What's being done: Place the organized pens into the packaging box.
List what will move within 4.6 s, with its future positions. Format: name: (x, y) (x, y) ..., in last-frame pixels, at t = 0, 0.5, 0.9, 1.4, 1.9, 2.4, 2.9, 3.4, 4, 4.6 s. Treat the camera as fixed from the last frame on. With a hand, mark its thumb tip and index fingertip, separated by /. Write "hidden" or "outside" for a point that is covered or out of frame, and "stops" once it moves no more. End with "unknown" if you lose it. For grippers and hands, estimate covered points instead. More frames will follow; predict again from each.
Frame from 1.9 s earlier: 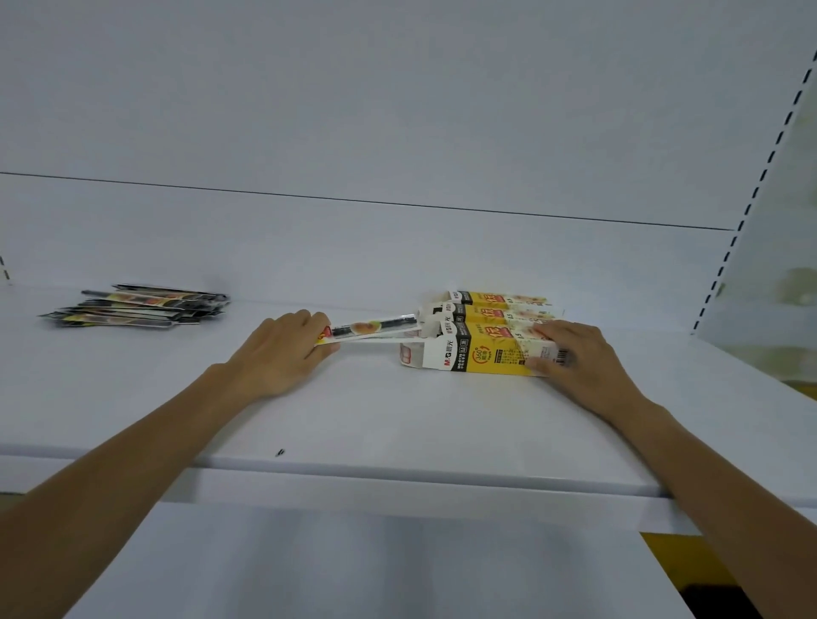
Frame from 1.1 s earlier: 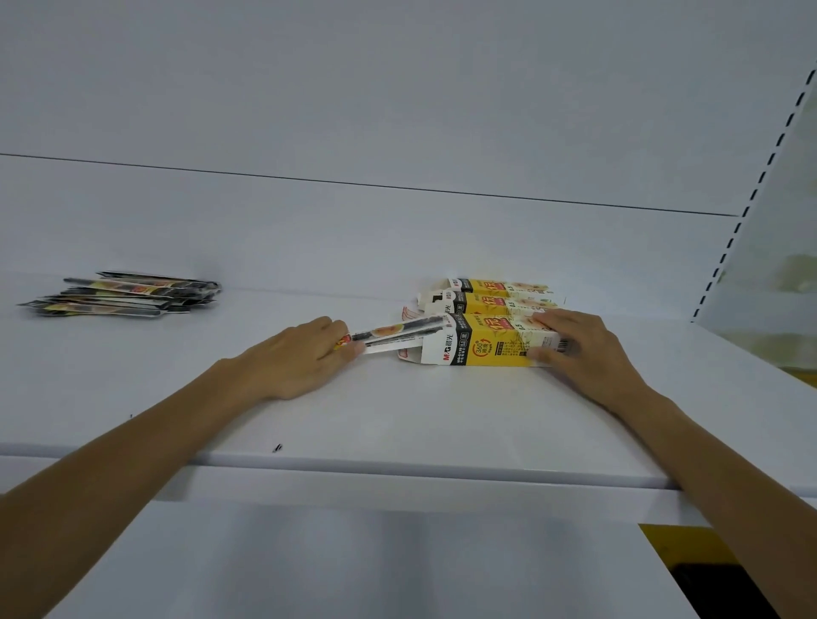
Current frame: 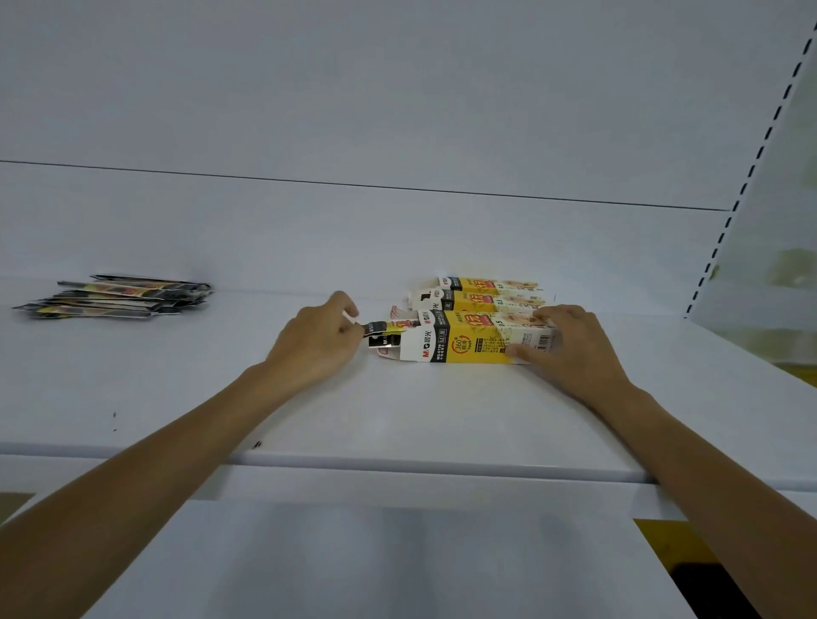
yellow and white pen box: (472, 341) (469, 340) (469, 338) (469, 339) (471, 338) (480, 339) (481, 337) (498, 333) stops
left hand: (353, 319)/(354, 311) (384, 321)/(379, 298) (382, 317)/(393, 309) (404, 317)/(405, 319) (409, 340)/(415, 318) (443, 344)/(453, 338) (415, 356)/(433, 348) (211, 351)/(230, 331) outside/(10, 284) (47, 311)/(57, 289)
right hand: (509, 346)/(532, 310) (513, 344)/(532, 311) (515, 343)/(534, 310) (514, 343)/(533, 310) (526, 325)/(539, 313) (536, 325)/(549, 311) (532, 325)/(541, 314) (349, 276)/(359, 239) (126, 298)/(139, 284) (124, 296)/(121, 279)

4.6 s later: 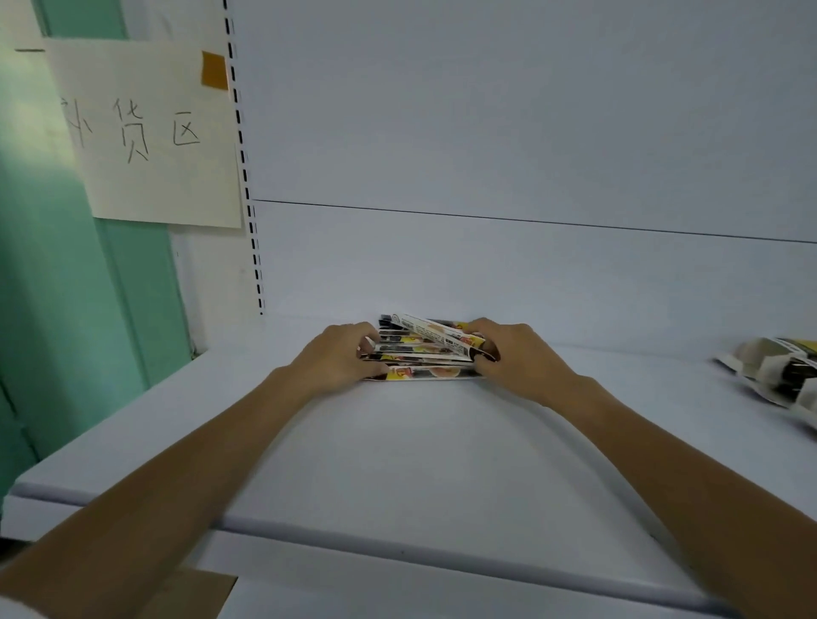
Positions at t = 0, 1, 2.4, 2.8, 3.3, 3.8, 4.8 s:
small bunch of packaged pens: hidden (408, 393) (396, 398) (398, 390) (457, 393) (509, 402) (784, 389)
pile of packaged pens: (425, 348) (424, 345) (445, 345) stops
left hand: (391, 366)/(382, 339) (339, 354)/(357, 352) (373, 386)/(364, 356) (390, 401)/(383, 373) (393, 390)/(393, 393) (472, 388)/(468, 382) (760, 382)/(736, 370)
right hand: (477, 355)/(460, 334) (444, 368)/(441, 372) (417, 388)/(419, 370) (413, 398)/(431, 382) (480, 418)/(481, 375) (539, 384)/(543, 343) outside

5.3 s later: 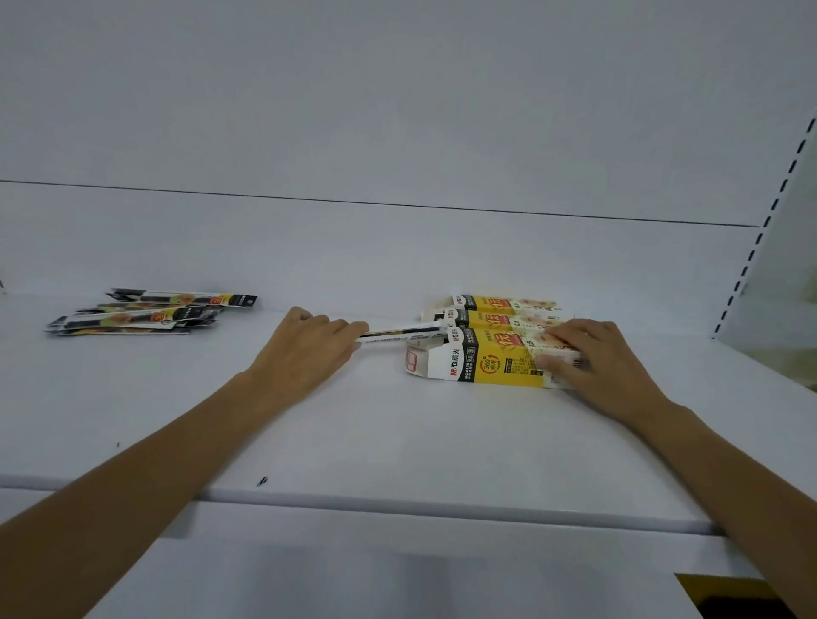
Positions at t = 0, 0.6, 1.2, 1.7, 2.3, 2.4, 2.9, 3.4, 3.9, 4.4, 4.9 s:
small bunch of packaged pens: (397, 334) (397, 338) (393, 333) (390, 334) (404, 352) (395, 355) (386, 355) (415, 354) (401, 342) (411, 340) (418, 341)
left hand: (354, 338)/(357, 329) (353, 348)/(369, 330) (348, 340)/(378, 321) (353, 341)/(382, 318) (369, 355)/(389, 335) (369, 359)/(386, 340) (362, 352)/(367, 347) (401, 356)/(426, 340) (395, 341)/(383, 321) (402, 335)/(407, 326) (413, 344)/(402, 337)
right hand: (539, 358)/(543, 329) (535, 355)/(545, 327) (539, 355)/(545, 325) (542, 360)/(544, 336) (530, 370)/(529, 337) (532, 369)/(531, 340) (533, 367)/(535, 339) (531, 367)/(532, 340) (533, 352)/(550, 327) (561, 335)/(570, 351) (561, 338)/(567, 352)

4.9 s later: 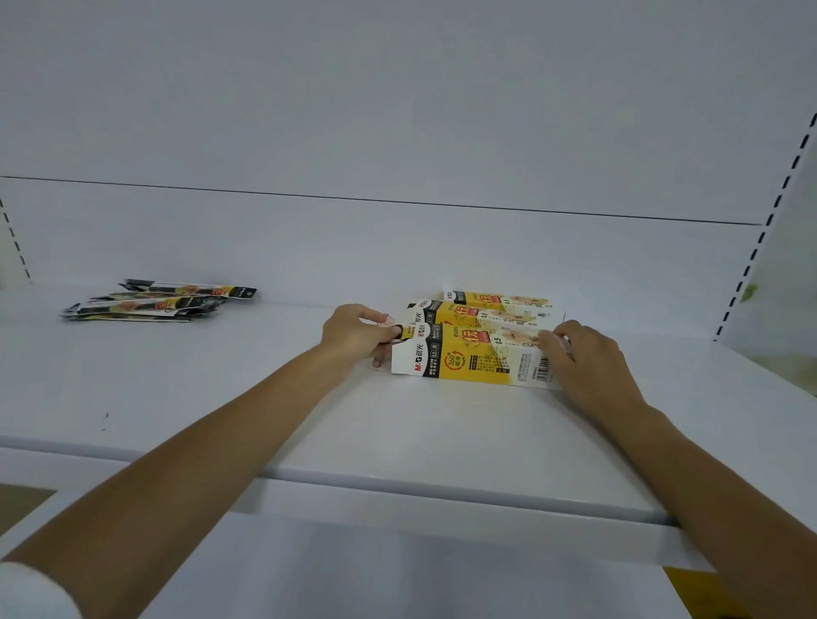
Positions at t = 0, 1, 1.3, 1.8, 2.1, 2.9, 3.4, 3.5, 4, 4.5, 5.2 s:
small bunch of packaged pens: hidden hidden hidden hidden hidden hidden hidden hidden hidden (143, 326) (110, 326)
left hand: (397, 335)/(385, 327) (397, 328)/(399, 337) (411, 326)/(410, 330) (414, 342)/(403, 319) (427, 345)/(404, 304) (391, 324)/(384, 298) (108, 329)/(114, 315) (75, 324)/(83, 315) (78, 294)/(91, 287) (77, 310)/(102, 283) (50, 319)/(50, 314)
right hand: (542, 332)/(550, 347) (520, 341)/(543, 344) (513, 348)/(541, 343) (514, 351)/(547, 323) (508, 341)/(532, 318) (496, 318)/(517, 283) (233, 302)/(238, 260) (199, 308)/(203, 269) (147, 305)/(162, 297) (125, 308)/(143, 296) (112, 323)/(141, 310)

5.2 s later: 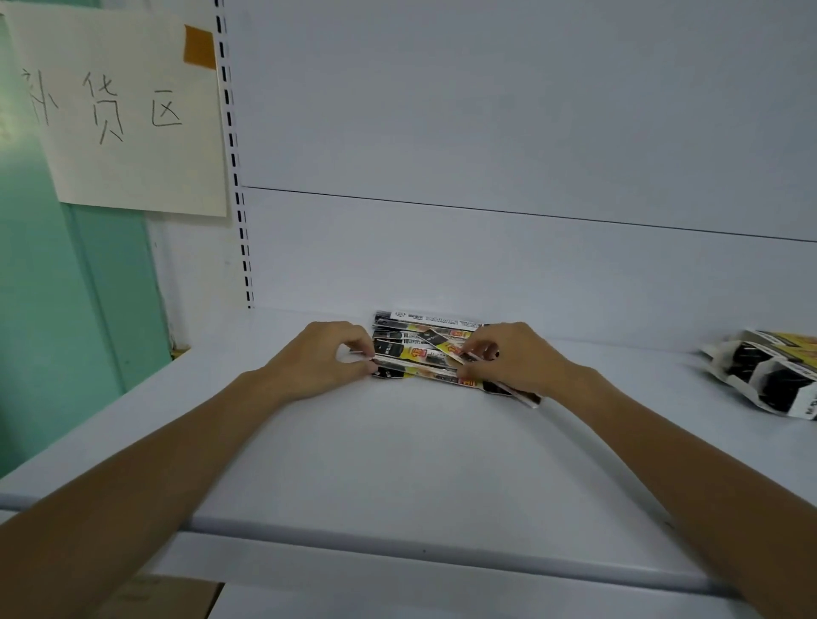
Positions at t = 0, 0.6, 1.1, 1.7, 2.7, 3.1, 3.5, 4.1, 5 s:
yellow and white pen box: (772, 342) (772, 342) (772, 342) (772, 342) (757, 341) (761, 340) (771, 324) outside outside
small bunch of packaged pens: (447, 375) (478, 312) (437, 350) (541, 350) (720, 363) (739, 364) (768, 361) outside outside
left hand: (376, 366)/(375, 359) (382, 347)/(373, 356) (389, 369)/(399, 364) (536, 348)/(526, 327) (707, 366)/(665, 362) (732, 370)/(677, 365) (763, 369)/(703, 362) (810, 375)/(773, 364) outside
right hand: (453, 372)/(459, 353) (496, 323)/(476, 282) (455, 368)/(427, 329) (587, 372)/(561, 343) (803, 340)/(771, 338) (789, 351)/(771, 347) (805, 340)/(787, 312) outside outside

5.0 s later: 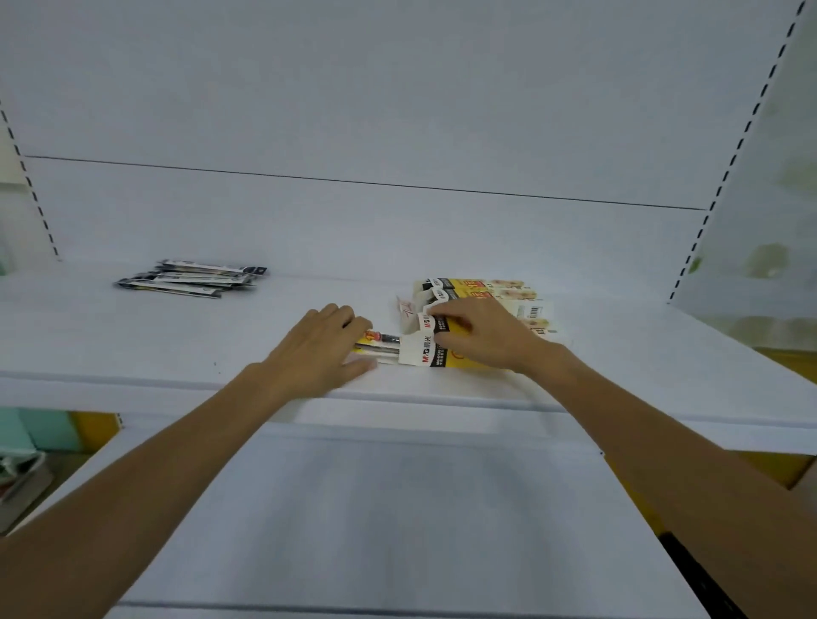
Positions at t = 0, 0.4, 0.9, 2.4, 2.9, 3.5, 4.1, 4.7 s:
yellow and white pen box: (475, 343) (472, 341) (457, 336) (465, 324) (522, 338) stops
pile of packaged pens: (192, 278) (192, 278) (192, 278) (192, 278) (192, 278) (212, 282) stops
left hand: (374, 360)/(366, 328) (348, 330)/(345, 320) (406, 359)/(419, 365) (409, 328)/(403, 303) (211, 283)/(221, 273) (150, 274)/(161, 276) (149, 290)/(143, 270) (148, 281)/(147, 277)
right hand: (434, 332)/(425, 315) (494, 351)/(493, 306) (487, 343)/(480, 303) (474, 285)/(491, 260) (298, 230)/(315, 200) (222, 269)/(241, 255) (232, 289)/(233, 273) (227, 293)/(218, 283)

